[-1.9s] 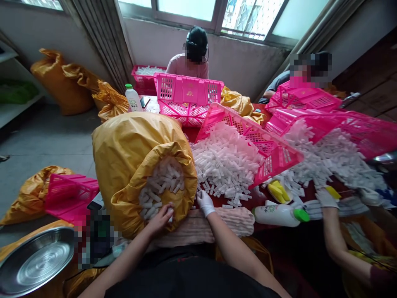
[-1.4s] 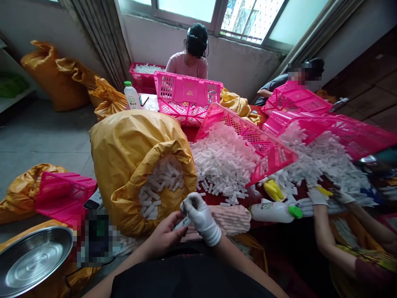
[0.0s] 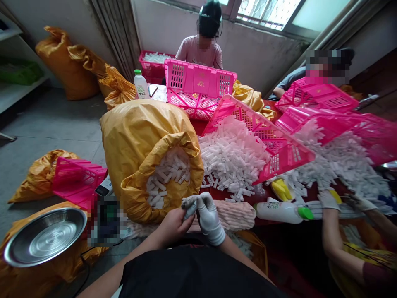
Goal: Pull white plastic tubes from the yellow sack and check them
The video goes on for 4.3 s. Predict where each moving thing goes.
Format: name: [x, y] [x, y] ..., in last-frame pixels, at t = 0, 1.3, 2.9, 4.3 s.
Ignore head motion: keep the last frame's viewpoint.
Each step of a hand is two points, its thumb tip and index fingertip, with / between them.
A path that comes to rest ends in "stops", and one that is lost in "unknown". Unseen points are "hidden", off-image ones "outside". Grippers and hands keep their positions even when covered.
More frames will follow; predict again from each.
left hand: [196, 215]/[195, 217] [153, 223]/[152, 231] [187, 196]/[188, 192] [168, 192]/[169, 186]
right hand: [201, 198]/[199, 202] [241, 235]/[247, 235] [204, 181]/[207, 183] [205, 185]/[205, 186]

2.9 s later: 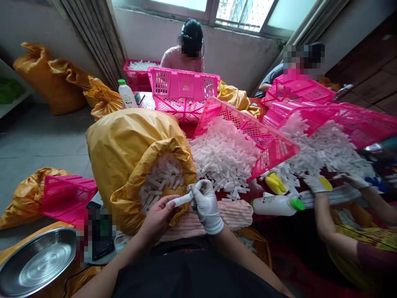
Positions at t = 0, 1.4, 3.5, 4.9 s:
left hand: [177, 203]/[180, 198] [162, 200]/[163, 194] [161, 196]/[163, 197] [196, 221]/[196, 222]
right hand: [193, 186]/[197, 187] [200, 187]/[200, 189] [191, 191]/[192, 190] [208, 208]/[210, 212]

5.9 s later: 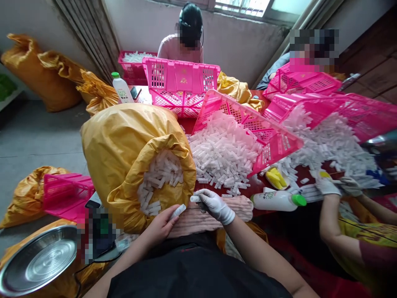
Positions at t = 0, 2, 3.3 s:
white plastic tube: hidden [173, 201] [170, 218]
left hand: [178, 217]/[181, 207] [171, 200]/[172, 196] [169, 216]/[177, 223]
right hand: [197, 194]/[193, 196] [215, 190]/[214, 191] [180, 198]/[173, 204]

